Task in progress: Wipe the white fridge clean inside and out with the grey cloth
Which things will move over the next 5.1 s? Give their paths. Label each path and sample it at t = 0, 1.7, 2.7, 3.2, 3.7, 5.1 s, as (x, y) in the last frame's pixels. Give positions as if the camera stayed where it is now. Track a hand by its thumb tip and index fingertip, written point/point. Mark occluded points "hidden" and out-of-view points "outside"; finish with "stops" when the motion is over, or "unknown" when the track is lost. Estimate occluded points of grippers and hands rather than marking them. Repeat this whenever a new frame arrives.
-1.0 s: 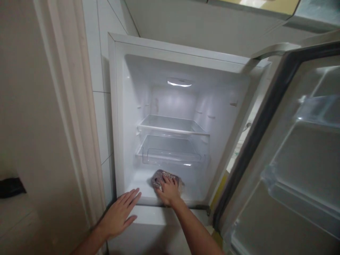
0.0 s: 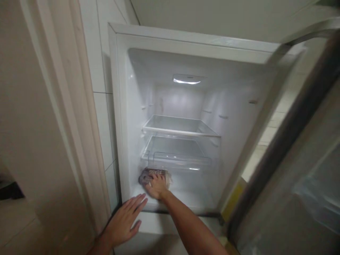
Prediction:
grey patterned cloth: (154, 177) (155, 177) (197, 182) (175, 179) (152, 176) hidden
left hand: (136, 217)/(147, 201) (134, 218)/(148, 201) (136, 216)/(148, 201) (132, 223)/(148, 201) (134, 218)/(147, 200) (134, 217)/(148, 201)
right hand: (145, 184)/(146, 180) (145, 185)/(146, 177) (182, 169)/(186, 167) unknown

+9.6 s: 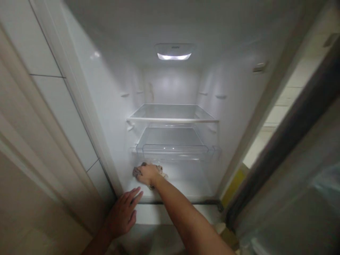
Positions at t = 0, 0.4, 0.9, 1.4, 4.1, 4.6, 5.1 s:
grey patterned cloth: (148, 174) (167, 179) (157, 176) (149, 173) (195, 171) (175, 169) (156, 168)
right hand: (138, 175)/(140, 171) (157, 181)/(158, 178) unknown

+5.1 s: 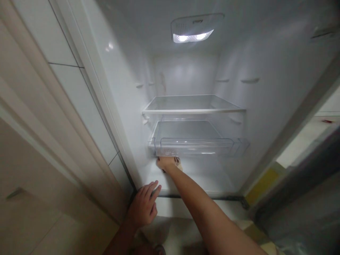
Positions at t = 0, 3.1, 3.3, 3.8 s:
grey patterned cloth: (170, 162) (210, 167) (216, 178) (218, 193)
clear plastic fridge drawer: (193, 142) (193, 142) (193, 142) (194, 172)
left hand: (151, 203)/(161, 185) (159, 195)/(164, 187) (188, 169)/(192, 161) (199, 194)/(195, 173)
right hand: (157, 161)/(162, 157) (197, 163)/(201, 160) (204, 177)/(205, 165) (208, 199)/(205, 181)

